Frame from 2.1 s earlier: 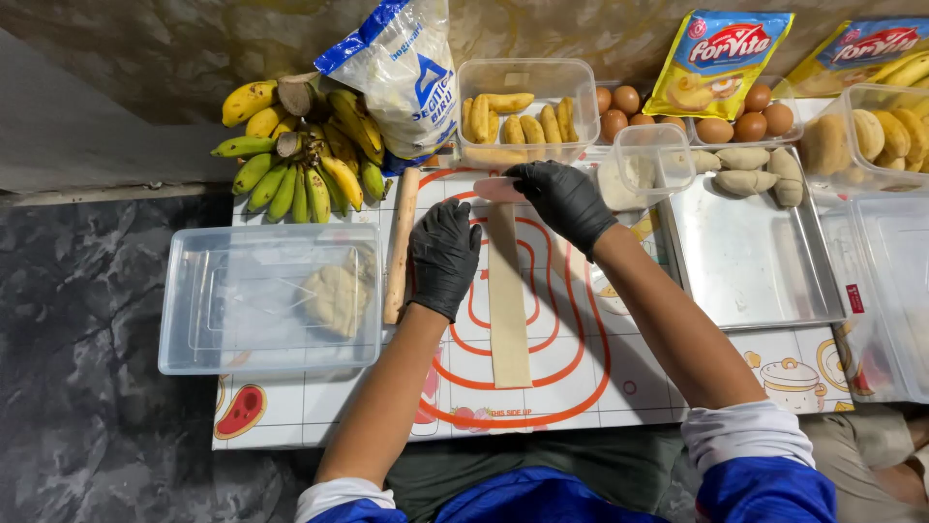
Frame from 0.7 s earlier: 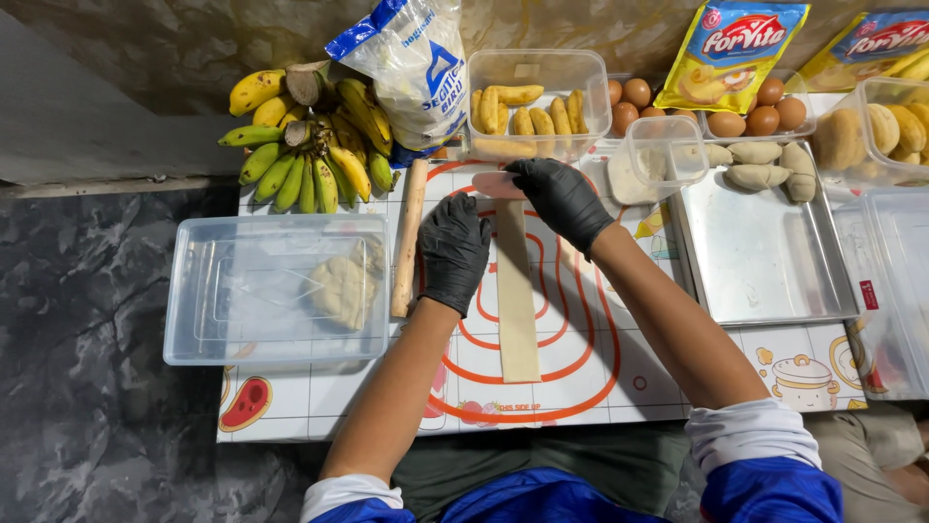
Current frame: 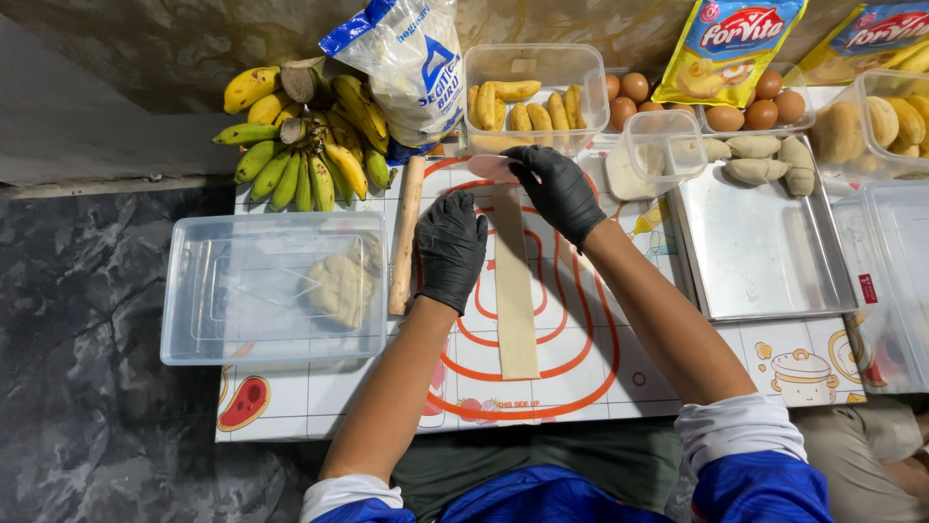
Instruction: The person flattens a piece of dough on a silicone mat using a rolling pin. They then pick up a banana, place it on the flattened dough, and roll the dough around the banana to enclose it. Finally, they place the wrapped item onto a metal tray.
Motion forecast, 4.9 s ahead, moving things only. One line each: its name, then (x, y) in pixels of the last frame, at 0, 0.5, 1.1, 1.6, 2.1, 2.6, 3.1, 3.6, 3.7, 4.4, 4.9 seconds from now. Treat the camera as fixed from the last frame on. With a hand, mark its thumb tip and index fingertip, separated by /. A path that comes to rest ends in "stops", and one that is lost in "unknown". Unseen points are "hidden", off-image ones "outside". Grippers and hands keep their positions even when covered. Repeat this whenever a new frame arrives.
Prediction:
pink plastic dough scraper: (492, 169) (564, 214) (566, 223) (566, 223) (566, 223) (566, 223) (566, 223) (566, 223) (566, 223) (594, 217) (605, 216)
wooden rolling pin: (405, 234) (405, 234) (405, 234) (405, 234) (405, 234) (405, 234) (405, 234) (413, 254) (425, 262) (512, 270) (517, 280)
tiny dough scrap: hidden (501, 174) (522, 210) (484, 239) (419, 251) hidden hidden hidden hidden hidden hidden
left hand: (481, 216)/(467, 196) (505, 177)/(481, 159) (510, 218)/(506, 212) (448, 289)/(432, 279) (390, 333)/(371, 357) (382, 334)/(363, 356) (389, 332)/(374, 356) (400, 320)/(384, 310) (419, 313)/(404, 293) (483, 287)/(489, 258) (502, 266)/(497, 229)
right hand: (513, 163)/(508, 153) (590, 208)/(585, 176) (531, 227)/(533, 205) (487, 246)/(486, 231) (425, 259)/(425, 246) (377, 249)/(380, 236) (446, 215)/(417, 208) (433, 220)/(413, 205) (451, 227)/(439, 212) (604, 267)/(594, 236) (533, 275)/(533, 229)

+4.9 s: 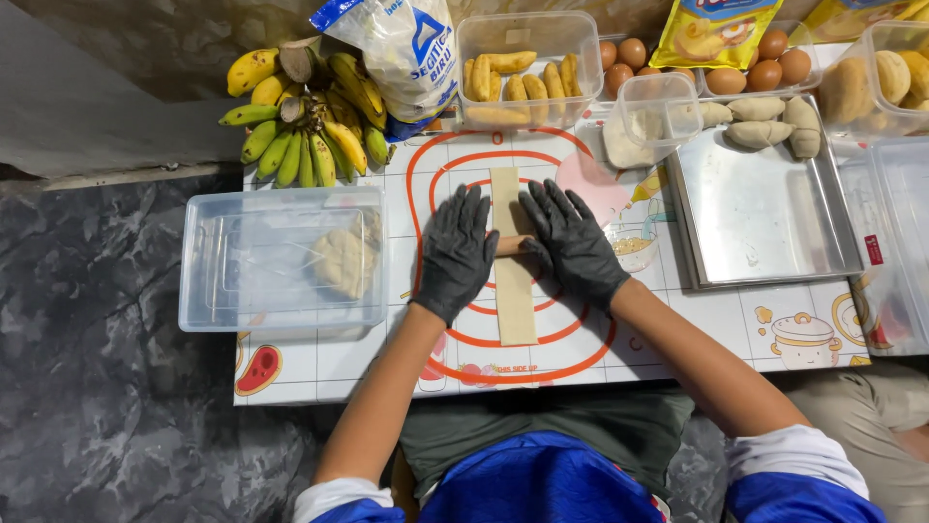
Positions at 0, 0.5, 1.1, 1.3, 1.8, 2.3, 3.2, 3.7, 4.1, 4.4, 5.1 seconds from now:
wooden rolling pin: (508, 245) (507, 247) (508, 231) (510, 211) (501, 208) (503, 196) (497, 188) (499, 182) (499, 164) stops
left hand: (494, 233)/(488, 196) (490, 235)/(474, 192) (489, 209)/(464, 167) (484, 162)/(463, 127) (494, 226)/(472, 185) (489, 202)/(466, 161) (492, 197)/(469, 152) (488, 209)/(486, 179) (480, 196)/(483, 149) (478, 197)/(482, 140) (464, 182)/(471, 143)
right hand: (526, 242)/(524, 196) (528, 244)/(537, 201) (533, 224)/(531, 188) (532, 181)/(532, 152) (519, 232)/(519, 186) (516, 213)/(524, 166) (491, 172)/(492, 163) (539, 178)/(531, 175) (547, 192)/(523, 150) (552, 184)/(522, 139) (542, 157)/(531, 143)

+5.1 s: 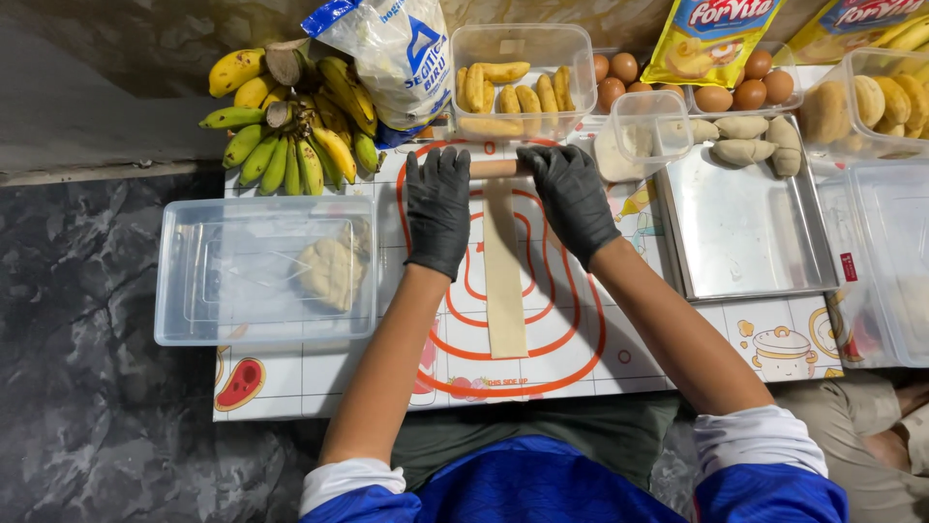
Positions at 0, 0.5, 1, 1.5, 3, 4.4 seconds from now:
wooden rolling pin: (492, 169) (496, 240) (500, 299) (502, 317) (507, 363) (386, 217)
left hand: (456, 190)/(464, 152) (474, 194)/(466, 176) (479, 301)/(466, 260) (481, 282)/(466, 240) (484, 381)/(486, 358) (464, 215)/(439, 185)
right hand: (536, 169)/(526, 155) (533, 209)/(529, 190) (523, 318)/(526, 265) (523, 287)/(527, 240) (547, 361)/(545, 321) (570, 242)/(568, 207)

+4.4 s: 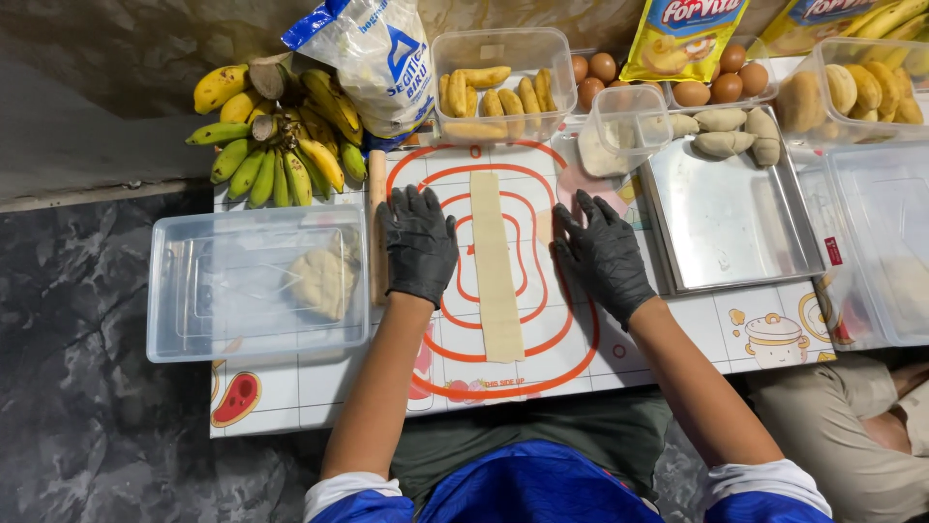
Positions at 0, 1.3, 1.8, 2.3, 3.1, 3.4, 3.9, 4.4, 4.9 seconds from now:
peeled banana: (456, 93) (456, 93) (460, 108) (463, 98) (504, 245) (504, 293) (500, 349) stops
left hand: (454, 219)/(427, 191) (425, 192)/(426, 178) (437, 184)/(418, 166) (434, 186)/(413, 155) (506, 253)/(501, 226) (493, 307)/(489, 268) (495, 354)/(496, 330) (490, 357)/(487, 327) (496, 352)/(489, 328)
right hand: (560, 241)/(555, 207) (484, 90)/(472, 79) (476, 111)/(467, 81) (467, 102)/(463, 80) (525, 241)/(519, 222) (520, 302)/(518, 277) (527, 350)/(521, 337) (515, 373)/(514, 354) (510, 357)/(509, 349)

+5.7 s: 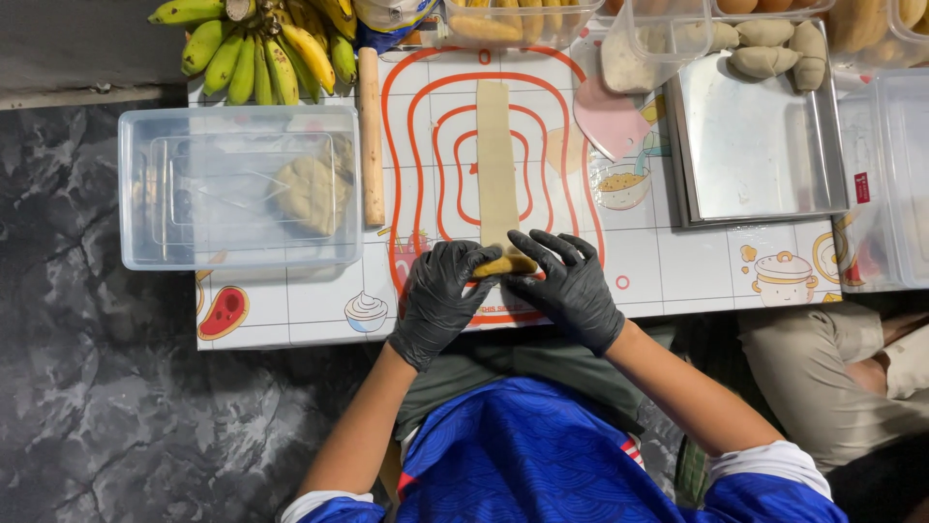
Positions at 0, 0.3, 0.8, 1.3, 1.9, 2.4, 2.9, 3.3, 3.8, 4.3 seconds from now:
right hand: (509, 286)/(509, 275) (511, 277)/(513, 269) (509, 280)/(506, 267) (506, 278)/(501, 268) (504, 275)/(504, 262) (508, 275)/(510, 265) (509, 267)/(513, 260) (524, 259)/(523, 230) (513, 271)/(512, 245) (511, 267)/(510, 228)

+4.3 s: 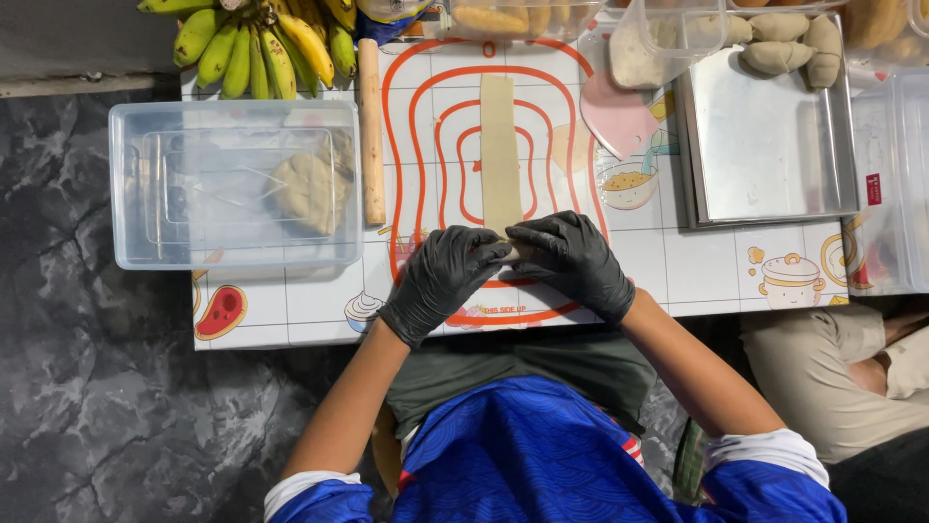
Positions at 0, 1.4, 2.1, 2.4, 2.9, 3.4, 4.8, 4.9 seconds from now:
long strip of dough: (499, 169) (498, 167) (499, 162) (499, 157) (498, 154) (499, 153) (497, 141) (498, 139)
peeled banana: (505, 251) (494, 244) (494, 231) (494, 222) (493, 214) (490, 209) (499, 186) (501, 181)
left hand: (500, 260)/(501, 248) (505, 254)/(491, 229) (508, 242)/(493, 208) (506, 236)/(494, 209) (490, 229)/(481, 201) (487, 222)/(480, 195) (498, 203)/(498, 159) (499, 205)/(499, 153)
right hand: (514, 268)/(513, 229) (508, 257)/(502, 217) (503, 242)/(510, 213) (500, 237)/(501, 196) (498, 233)/(496, 185) (498, 223)/(496, 184) (504, 205)/(509, 170) (505, 201)/(509, 163)

